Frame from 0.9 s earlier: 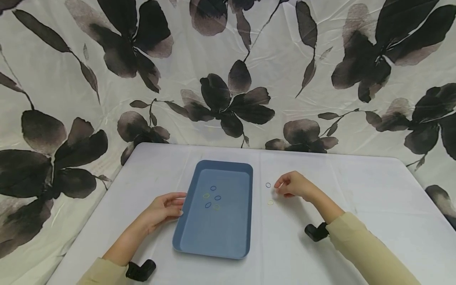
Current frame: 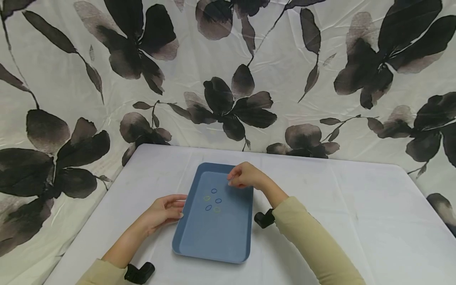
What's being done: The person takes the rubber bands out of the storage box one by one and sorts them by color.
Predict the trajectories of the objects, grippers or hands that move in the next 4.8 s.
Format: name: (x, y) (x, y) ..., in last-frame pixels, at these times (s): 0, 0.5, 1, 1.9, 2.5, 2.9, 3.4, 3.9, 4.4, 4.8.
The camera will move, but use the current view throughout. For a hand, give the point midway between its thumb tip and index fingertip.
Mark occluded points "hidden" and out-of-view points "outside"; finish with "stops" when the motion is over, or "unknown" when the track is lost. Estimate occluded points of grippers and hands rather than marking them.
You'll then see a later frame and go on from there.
blue rubber band: (214, 191) (214, 191) (214, 192) (216, 191) (219, 188) (222, 186) (232, 185) (246, 181) (262, 181) (275, 183)
right hand: (223, 182) (209, 188) (208, 192) (212, 190) (213, 187) (217, 185) (227, 184) (241, 180) (257, 180) (269, 182)

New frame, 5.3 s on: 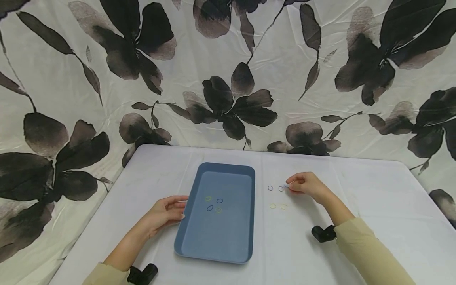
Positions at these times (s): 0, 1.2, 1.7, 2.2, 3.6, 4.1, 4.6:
right hand: (280, 184) (283, 188) (286, 186) (279, 173) (235, 171) (219, 179) (207, 192)

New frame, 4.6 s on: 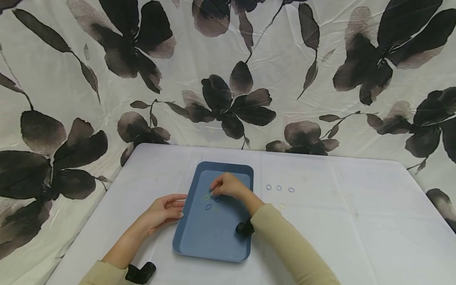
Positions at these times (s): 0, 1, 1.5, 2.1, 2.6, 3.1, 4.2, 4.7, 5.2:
yellow rubber band: (207, 197) (207, 198) (209, 196) (211, 193) (215, 191) (219, 189) (254, 188) (267, 190) (279, 194)
right hand: (206, 191) (202, 198) (204, 195) (206, 191) (209, 191) (214, 189) (248, 187) (261, 190) (273, 192)

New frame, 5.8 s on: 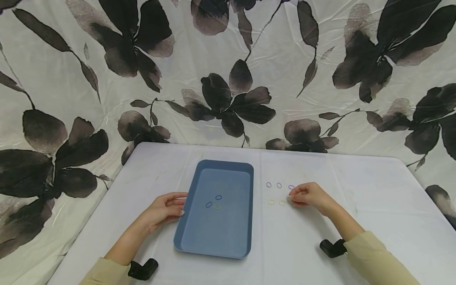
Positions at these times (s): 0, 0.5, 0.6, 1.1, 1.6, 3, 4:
right hand: (282, 196) (285, 201) (285, 201) (284, 202) (284, 195) (241, 176) (217, 184)

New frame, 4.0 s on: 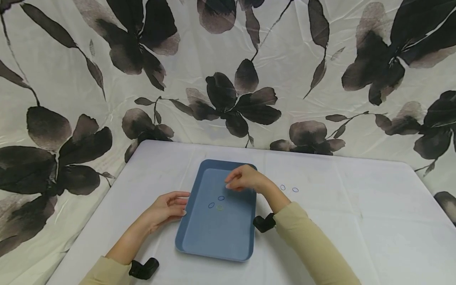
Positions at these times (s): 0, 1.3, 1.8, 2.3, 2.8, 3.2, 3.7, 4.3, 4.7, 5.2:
blue rubber band: (221, 198) (221, 199) (222, 199) (223, 196) (226, 192) (230, 189) (234, 188) (246, 185) (256, 181) (273, 181)
right hand: (220, 184) (217, 199) (218, 200) (218, 196) (219, 190) (224, 188) (228, 187) (240, 183) (249, 181) (266, 180)

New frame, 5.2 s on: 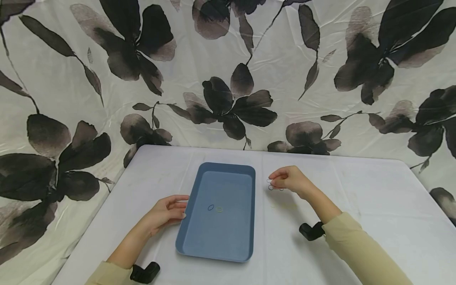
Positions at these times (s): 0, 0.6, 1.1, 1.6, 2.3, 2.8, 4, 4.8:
blue rubber band: (270, 181) (286, 183) (296, 186) (301, 188) stops
right hand: (264, 181) (279, 183) (289, 185) (295, 188) (295, 190) (295, 190) (259, 172) (222, 189)

